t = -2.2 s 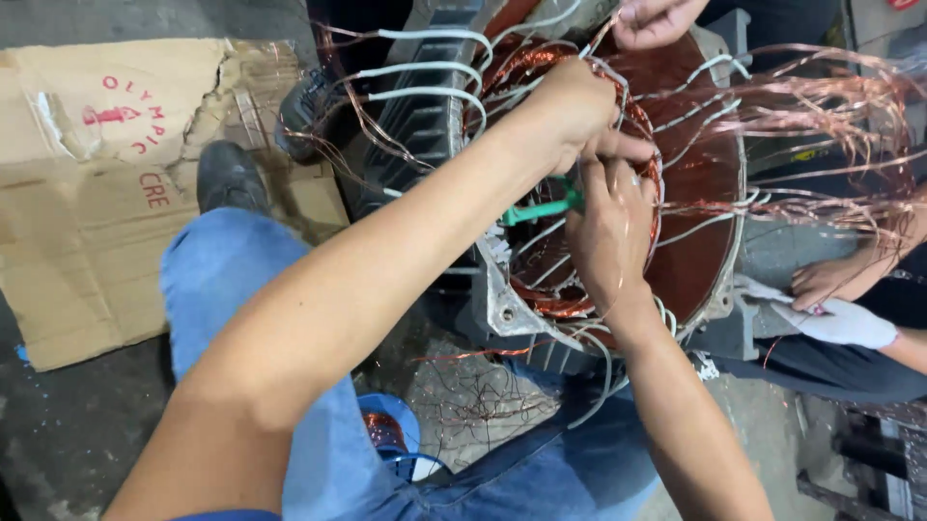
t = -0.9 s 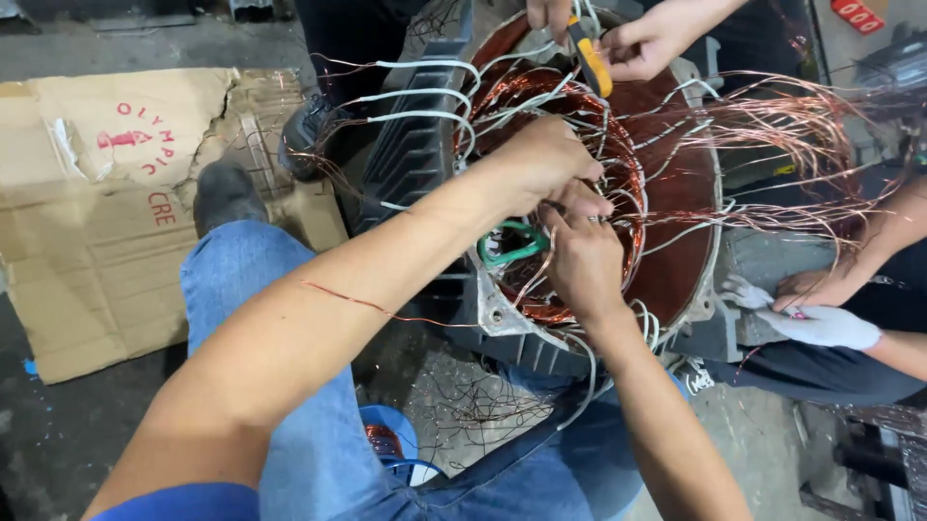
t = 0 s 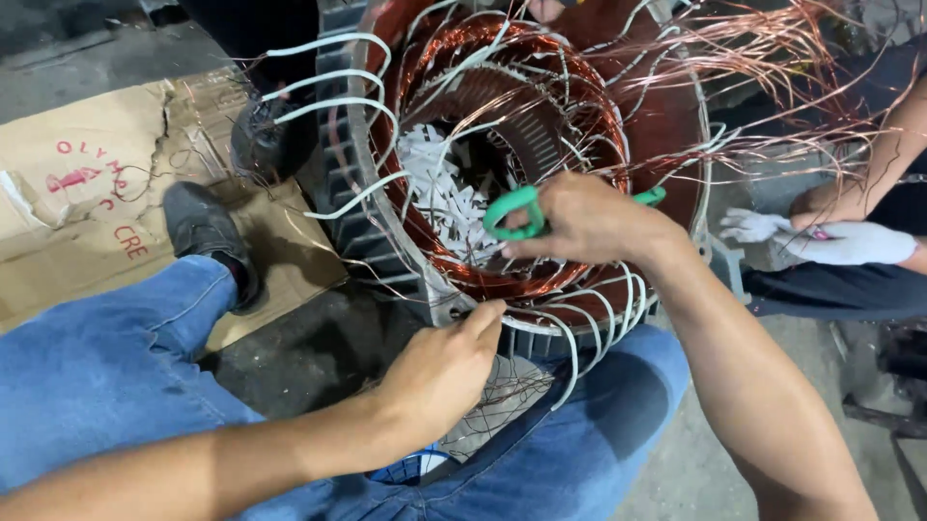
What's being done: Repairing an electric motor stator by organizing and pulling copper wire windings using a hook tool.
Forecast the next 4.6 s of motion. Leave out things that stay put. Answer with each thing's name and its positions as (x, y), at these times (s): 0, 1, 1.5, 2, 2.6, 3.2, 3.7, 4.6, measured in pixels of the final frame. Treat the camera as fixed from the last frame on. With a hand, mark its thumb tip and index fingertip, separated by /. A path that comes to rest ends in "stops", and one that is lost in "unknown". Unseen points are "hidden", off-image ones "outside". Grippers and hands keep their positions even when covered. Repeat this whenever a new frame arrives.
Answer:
green-handled scissors: (533, 220) (523, 234) (522, 238) (521, 249) (533, 257) (525, 253) (556, 224) (515, 261)
long copper wire strand: (398, 297) (388, 365) (381, 371) (383, 370) (385, 369) (379, 357) (385, 367) (426, 266)
left hand: (452, 355)/(492, 318) (494, 357)/(500, 352) (492, 359)/(499, 358) (490, 364)/(503, 355) (486, 370)/(496, 362) (501, 365)/(505, 349) (496, 362)/(503, 352) (458, 315)/(481, 316)
right hand: (504, 257)/(516, 242) (497, 265)/(521, 270) (484, 263)/(501, 265) (487, 272)/(511, 275) (494, 277)/(518, 283) (502, 276)/(507, 263) (514, 243)/(533, 247) (483, 262)/(505, 271)

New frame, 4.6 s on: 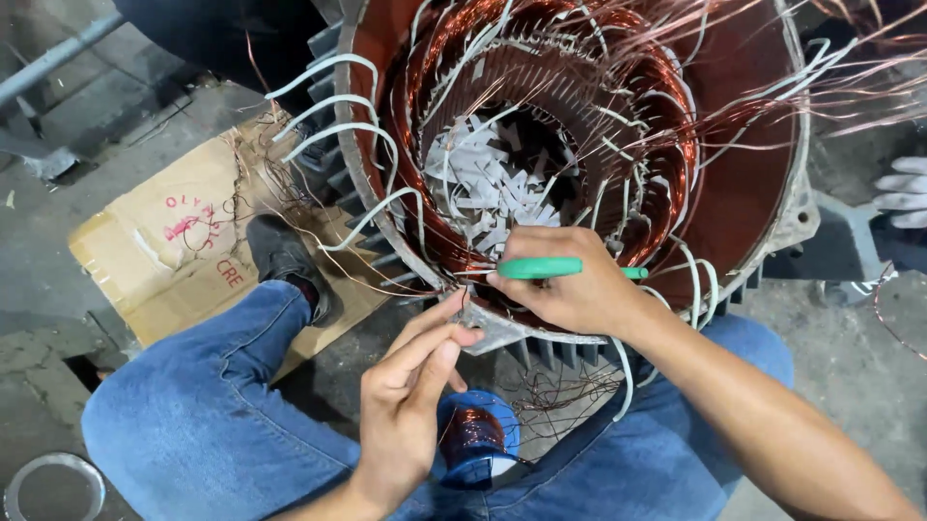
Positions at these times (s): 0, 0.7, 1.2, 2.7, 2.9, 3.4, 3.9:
green-handled scissors: (524, 269) (522, 249) (532, 282) (511, 243) (518, 242) (553, 199) (582, 186)
long copper wire strand: (413, 294) (431, 293) (387, 418) (412, 295) (409, 287) (449, 360) (405, 307)
left hand: (451, 344)/(481, 340) (466, 362)/(495, 347) (461, 373)/(498, 347) (436, 345)/(460, 337) (431, 338)/(454, 328) (429, 216)/(448, 183) (388, 135)/(414, 144)
right hand: (486, 276)/(516, 282) (513, 260)/(525, 272) (530, 279)/(550, 282) (482, 268)/(503, 273) (483, 266)/(509, 269) (514, 217)/(501, 187) (533, 194)/(528, 186)

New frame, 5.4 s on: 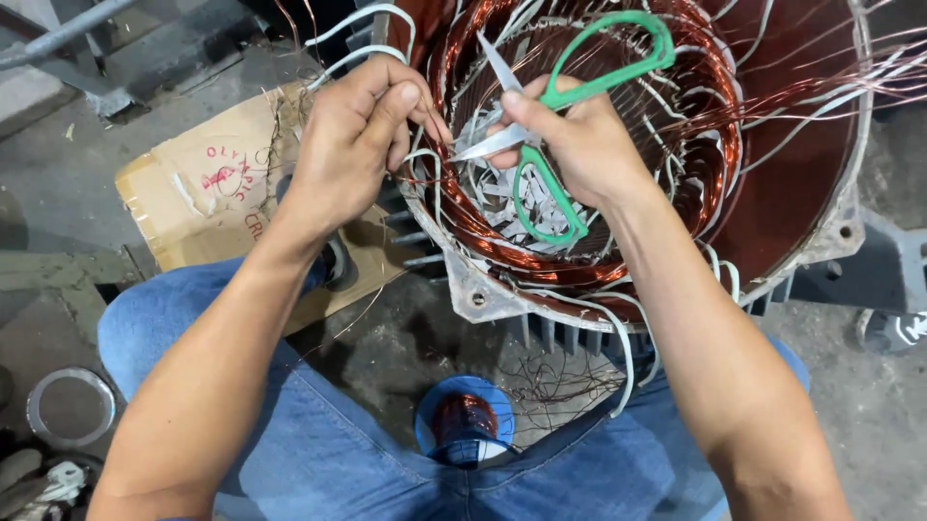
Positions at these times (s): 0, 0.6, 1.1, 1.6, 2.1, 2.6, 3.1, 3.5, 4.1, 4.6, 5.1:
green-handled scissors: (547, 116) (543, 116) (552, 121) (553, 116) (547, 120) (543, 124) (590, 171) (609, 392) (628, 396) (592, 242) (634, 157)
long copper wire strand: (384, 260) (386, 261) (387, 259) (394, 240) (402, 251) (398, 255) (436, 266) (433, 359) (431, 388) (420, 376) (355, 248)
left hand: (417, 84)/(431, 107) (426, 98)/(436, 126) (418, 90)/(431, 116) (410, 86)/(424, 111) (452, 117)/(457, 140) (448, 113)/(451, 136) (437, 85)/(449, 110) (508, 250)/(521, 226) (479, 317)/(492, 320) (539, 349)/(536, 254) (414, 129)/(417, 75)
right hand: (502, 100)/(507, 117) (498, 103)/(506, 124) (512, 98)/(517, 120) (517, 82)/(518, 113) (515, 103)/(524, 119) (513, 106)/(519, 127) (547, 150)/(557, 173) (567, 345)/(549, 347) (575, 348)/(592, 352) (547, 265)/(557, 244) (574, 183)/(590, 171)

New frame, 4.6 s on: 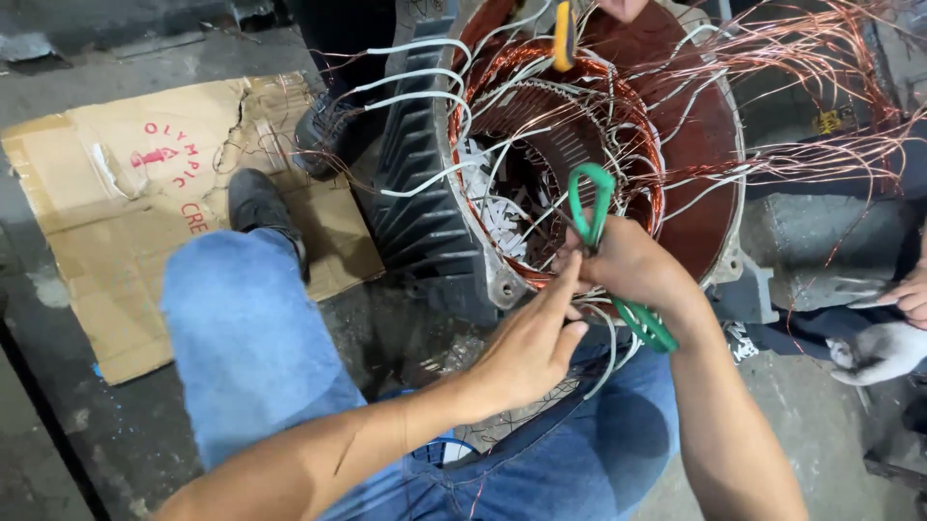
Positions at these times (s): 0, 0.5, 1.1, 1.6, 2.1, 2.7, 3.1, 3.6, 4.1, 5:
green-handled scissors: (601, 253) (624, 196) (596, 232) (602, 242) (608, 242) (590, 220) (573, 204) (534, 203) (572, 208) (544, 196)
long copper wire strand: (427, 369) (385, 243) (422, 299) (427, 288) (441, 254) (466, 279) (480, 241) (416, 122) (420, 222) (381, 221)
left hand: (580, 326)/(575, 255) (502, 146)/(496, 106) (238, 318)/(358, 250) (270, 216)/(299, 173) (537, 312)/(526, 299) (501, 303)/(507, 299) (551, 229)/(548, 246) (506, 173)/(505, 181) (521, 227)/(532, 211) (491, 173)/(483, 223)
right hand: (565, 269)/(569, 254) (579, 210)/(590, 202) (569, 241)/(579, 233) (558, 245)/(571, 250) (565, 250)/(569, 236) (563, 230)/(570, 215) (535, 217)/(537, 206) (538, 214)/(543, 191) (535, 212)/(532, 198) (516, 202)/(531, 210)

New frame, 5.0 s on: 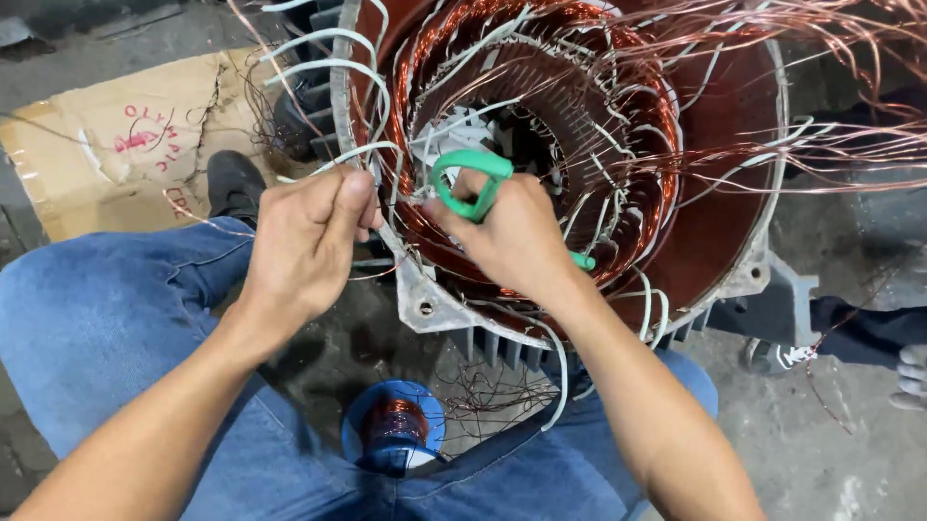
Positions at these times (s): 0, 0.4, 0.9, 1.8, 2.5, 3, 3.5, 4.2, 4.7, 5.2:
green-handled scissors: (471, 195) (463, 189) (484, 179) (511, 166) (500, 157) (518, 185) (480, 161) (515, 178) (476, 201) (485, 223)
long copper wire strand: (246, 234) (214, 269) (260, 38) outside outside outside (405, 99) (250, 312) (243, 315) (253, 326)
left hand: (364, 175)/(367, 238) (373, 183)/(373, 245) (425, 177)/(399, 199) (507, 48)/(443, 82) (492, 34)/(460, 68) (481, 54)/(424, 94) (422, 62)/(370, 97) (337, 271)/(393, 267) (345, 283)/(407, 288) (362, 297)/(421, 308)
right hand: (433, 204)/(454, 215) (428, 216)/(462, 225) (456, 200)/(486, 204) (485, 127)/(473, 135) (475, 108)/(466, 118) (485, 145)/(478, 138) (462, 128)/(447, 125) (451, 201)/(468, 206) (427, 223)/(468, 226) (431, 249)/(480, 249)

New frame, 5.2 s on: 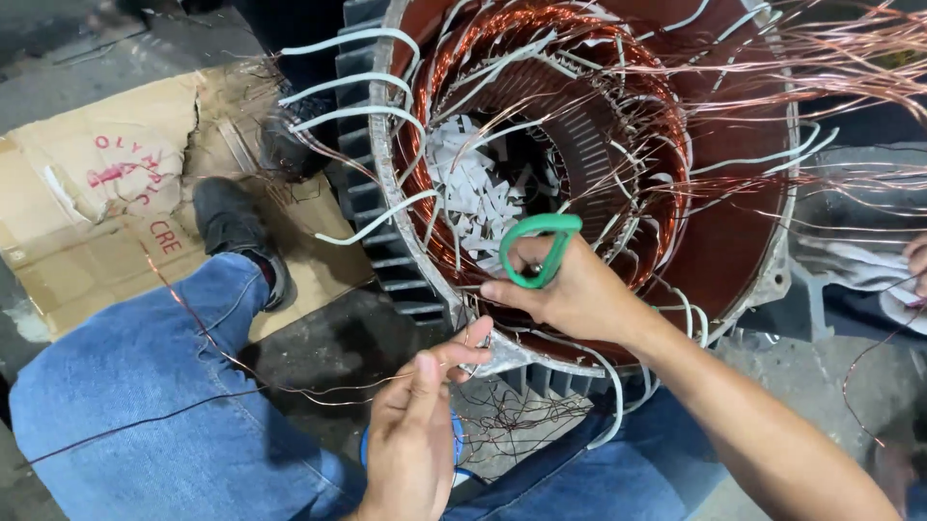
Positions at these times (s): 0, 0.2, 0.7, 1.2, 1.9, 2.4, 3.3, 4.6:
green-handled scissors: (533, 263) (548, 279) (526, 256) (521, 255) (532, 242) (564, 232) (528, 194) (525, 194)
long copper wire strand: (311, 397) (321, 388) (330, 383) (351, 379) (320, 371) (304, 27) (284, 23) (254, 58)
left hand: (425, 357)/(483, 360) (428, 354)/(482, 361) (445, 348)/(492, 360) (475, 353)/(501, 378) (472, 336)/(484, 363) (458, 75)/(421, 144) (480, 108)/(435, 157) (377, 209)/(464, 193)
right hand: (478, 292)/(530, 290) (490, 304)/(518, 304) (478, 281)/(525, 280) (486, 290)/(533, 291) (494, 272)/(533, 267) (531, 216)/(523, 218) (479, 172)/(480, 180) (472, 209)/(458, 177)

